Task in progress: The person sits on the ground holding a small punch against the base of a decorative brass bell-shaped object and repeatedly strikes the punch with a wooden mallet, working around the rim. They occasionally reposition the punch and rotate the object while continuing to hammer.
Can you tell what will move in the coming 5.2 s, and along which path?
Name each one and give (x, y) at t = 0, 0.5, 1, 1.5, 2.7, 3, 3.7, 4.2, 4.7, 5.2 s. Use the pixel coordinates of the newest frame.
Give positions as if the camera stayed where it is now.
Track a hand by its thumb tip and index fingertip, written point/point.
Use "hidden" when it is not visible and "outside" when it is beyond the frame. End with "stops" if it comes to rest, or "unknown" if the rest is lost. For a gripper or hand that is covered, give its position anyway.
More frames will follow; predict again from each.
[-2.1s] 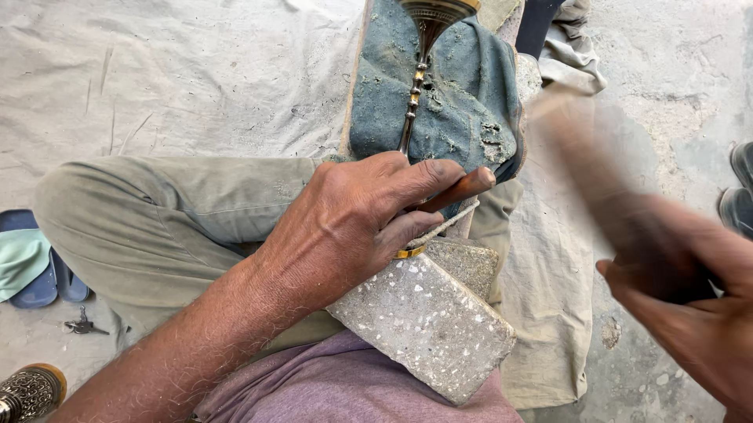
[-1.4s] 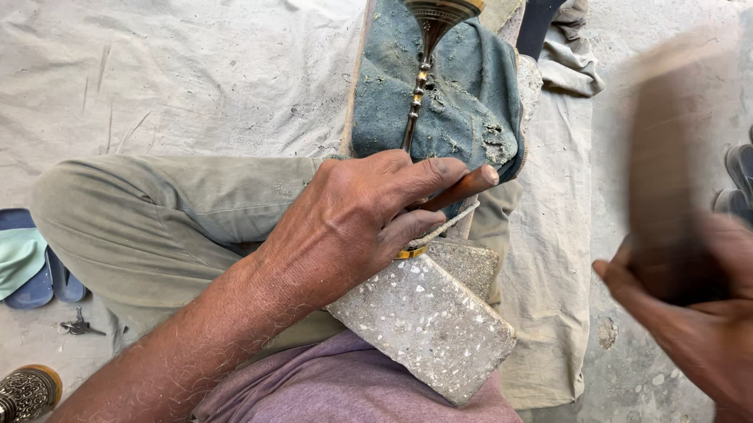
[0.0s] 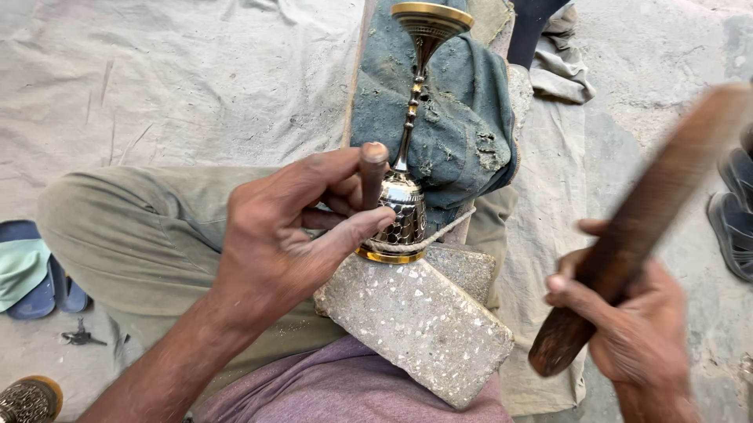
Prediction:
wooden mallet stick: (635, 229) (666, 195) (559, 173) (599, 141) (624, 265) (624, 316) (612, 281) (507, 245) (510, 240) (539, 238)
small brown punch: (372, 182) (451, 184) (454, 188) (453, 187) (480, 233) (483, 239) (420, 209) (409, 267) (414, 274) (410, 215)
left hand: (390, 217)/(383, 141) (439, 225)/(457, 156) (441, 224)/(451, 164) (438, 220)/(457, 164) (476, 239)/(484, 216) (466, 256)/(491, 233) (424, 231)/(453, 193) (372, 282)/(398, 246) (376, 289)/(402, 254) (417, 245)/(422, 199)
right hand: (562, 285)/(586, 234) (579, 286)/(623, 214) (575, 237)/(594, 188) (571, 222)/(612, 152) (542, 301)/(574, 276) (530, 306)/(547, 311) (548, 281)/(564, 279) (489, 254)/(481, 257) (492, 254)/(483, 257) (512, 266)/(528, 242)

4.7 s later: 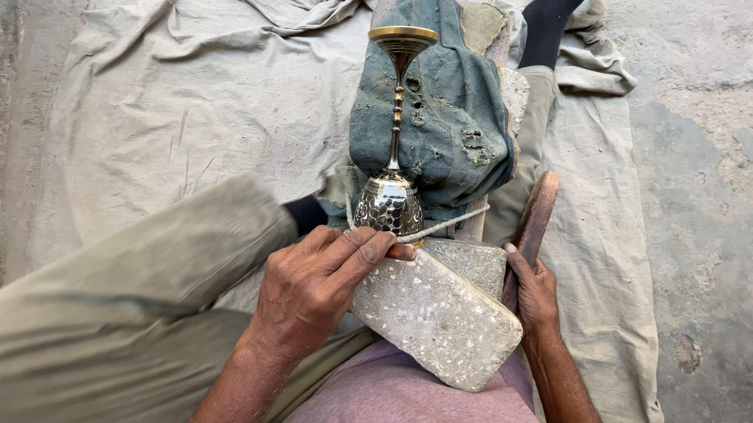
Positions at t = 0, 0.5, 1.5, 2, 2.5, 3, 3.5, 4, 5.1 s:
wooden mallet stick: (532, 235) (554, 226) (630, 145) (681, 169) (656, 211) (601, 220) (497, 237) (481, 245) (598, 135)
small brown punch: (398, 251) (382, 196) (422, 162) (425, 166) (424, 167) (360, 139) (375, 210) (371, 210) (370, 185)
left hand: (366, 266)/(384, 233) (391, 222)/(391, 181) (412, 194)/(420, 141) (417, 196)/(425, 145) (417, 196)/(430, 145) (402, 170)/(388, 111) (382, 215)/(386, 191) (378, 216)/(381, 189) (389, 208)/(367, 161)
right hand: (512, 250)/(506, 253) (529, 258)/(547, 235) (584, 242)/(597, 239) (607, 281)/(616, 269) (577, 255)/(588, 208) (524, 294)/(543, 224) (399, 324)/(450, 254) (405, 310)/(446, 249) (565, 267)/(579, 203)

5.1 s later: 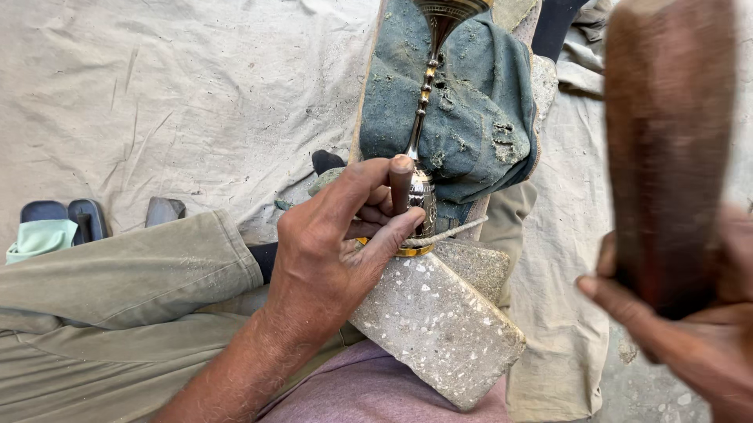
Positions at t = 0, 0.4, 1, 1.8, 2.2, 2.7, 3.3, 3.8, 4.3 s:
wooden mallet stick: (668, 165) (574, 163) (585, 173) (600, 138) (582, 199) (500, 239) (517, 315) stops
small brown punch: (400, 190) (404, 186) (416, 190) (419, 190) (424, 208) (321, 190) (399, 236) (410, 262) (409, 269)
left hand: (418, 219)/(402, 161) (421, 221)/(399, 155) (426, 221)/(411, 158) (426, 226)/(421, 156) (428, 229)/(433, 193) (342, 218)/(323, 164) (373, 252)/(388, 216) (373, 267)/(401, 229) (370, 278)/(401, 237)
right hand: (586, 292)/(612, 227) (633, 214)/(620, 140) (624, 223)/(630, 164) (624, 234)/(640, 191) (618, 255)/(620, 167) (506, 296)/(520, 264) (457, 1)/outside outside (424, 7)/(437, 2)

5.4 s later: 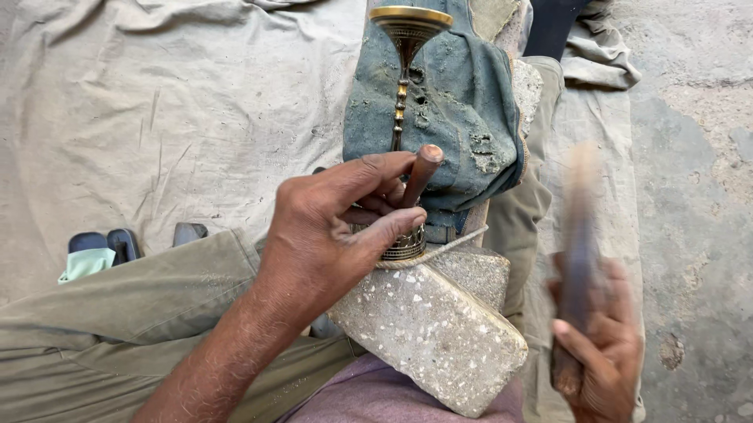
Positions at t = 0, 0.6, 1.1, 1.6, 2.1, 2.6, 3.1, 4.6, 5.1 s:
wooden mallet stick: (575, 270) (680, 137) (639, 98) (576, 128) (628, 121) (578, 118) (602, 98) (609, 97) (533, 113)
small brown punch: (418, 182) (428, 143) (454, 151) (450, 151) (450, 150) (445, 151) (440, 148) (431, 143) (429, 144)
left hand: (419, 221)/(420, 158) (430, 187)/(429, 120) (442, 194)/(446, 123) (444, 192)/(453, 130) (447, 189)/(459, 124) (437, 193)/(447, 125) (430, 195)/(437, 125) (423, 191)/(437, 120) (418, 189)/(432, 118)
right hand: (554, 321)/(600, 259) (594, 227)/(616, 190) (598, 193)/(601, 140) (601, 213)/(596, 188) (602, 209)/(598, 164) (601, 208)/(600, 184) (606, 211)/(601, 177) (592, 181)/(599, 127) (593, 195)/(580, 160)

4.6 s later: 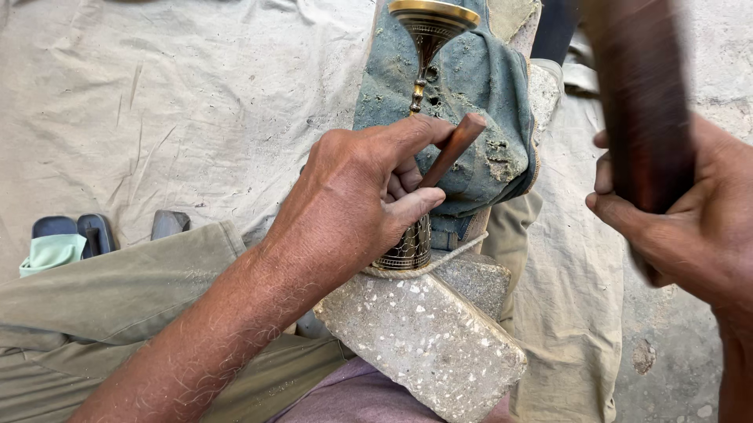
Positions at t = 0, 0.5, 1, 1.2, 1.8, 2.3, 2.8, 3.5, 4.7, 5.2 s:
wooden mallet stick: (645, 123) (561, 131) (691, 105) (723, 189) (611, 117) (683, 78) outside (590, 153) (711, 173) (580, 188)
small brown punch: (447, 155) (445, 155) (440, 155) (418, 144) (424, 143) (427, 142) (436, 149) (447, 160) (418, 209) (414, 210)
left hand: (435, 205)/(455, 130) (429, 202)/(450, 128) (432, 203)/(449, 122) (415, 194)/(425, 118) (418, 193)/(429, 119) (416, 194)/(429, 118) (430, 199)/(447, 113) (440, 208)/(453, 130) (425, 245)/(415, 180) (424, 242)/(407, 181)
right hand: (601, 201)/(613, 147) (600, 216)/(591, 179) (634, 221)/(661, 190) (632, 198)/(670, 169) (659, 199)/(666, 152) (654, 197)/(683, 141) (666, 217)/(701, 190) (647, 234)/(638, 188) (625, 243)/(586, 268) (612, 245)/(604, 175)

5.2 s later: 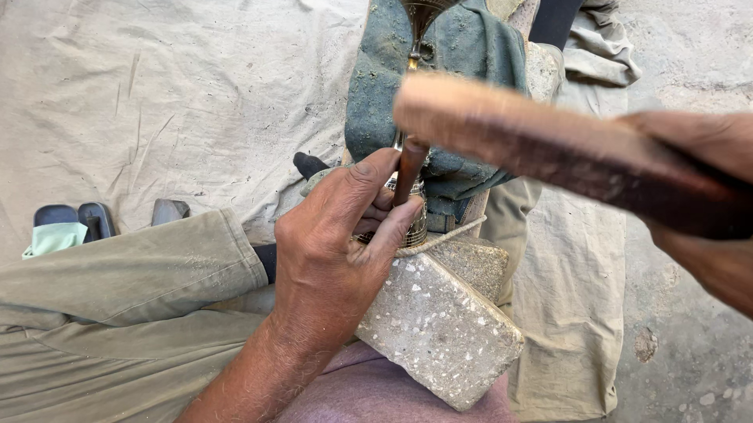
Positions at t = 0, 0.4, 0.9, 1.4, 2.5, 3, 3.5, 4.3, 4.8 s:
wooden mallet stick: (576, 159) (578, 141) (592, 113) (582, 136) (712, 92) (727, 108) (580, 141) (588, 166) (605, 154)
left hand: (417, 208)/(399, 146) (420, 207)/(404, 146) (419, 209)/(409, 146) (419, 210)/(402, 146) (418, 211)/(404, 150) (417, 216)/(404, 154) (411, 222)/(395, 156) (412, 223)/(399, 159) (413, 225)/(413, 152)
right hand: (608, 215)/(600, 144) (601, 209)/(587, 151) (626, 203)/(623, 170) (612, 204)/(633, 173) (630, 220)/(632, 211) (640, 223)/(646, 175) (602, 224)/(617, 136) (617, 224)/(648, 179) (592, 241)/(615, 147)

